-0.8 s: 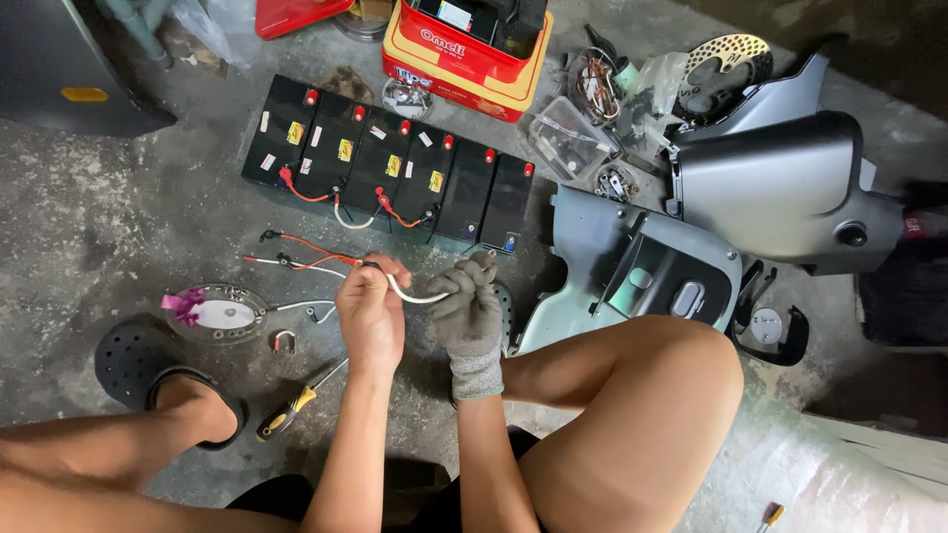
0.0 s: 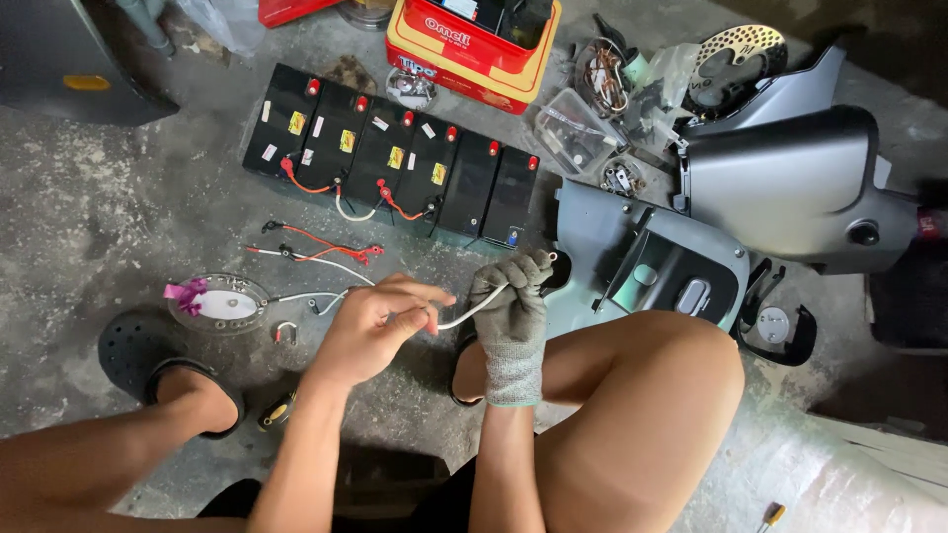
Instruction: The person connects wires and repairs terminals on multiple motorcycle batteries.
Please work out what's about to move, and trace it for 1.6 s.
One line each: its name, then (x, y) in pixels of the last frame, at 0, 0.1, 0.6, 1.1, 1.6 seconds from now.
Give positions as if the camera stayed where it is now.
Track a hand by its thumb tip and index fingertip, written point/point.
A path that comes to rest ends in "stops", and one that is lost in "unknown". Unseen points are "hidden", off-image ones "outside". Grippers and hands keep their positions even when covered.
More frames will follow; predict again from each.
short white jumper cable: (471, 312) (469, 312) (409, 312) (421, 335) (389, 289)
left hand: (430, 311)/(426, 330) (431, 313)/(423, 331) (360, 235)/(372, 266) (404, 264)/(410, 294) (367, 272)/(372, 266)
right hand: (537, 278)/(548, 265) (535, 283)/(545, 267) (464, 290)/(459, 288) (472, 290)/(454, 294) (442, 274)/(430, 264)

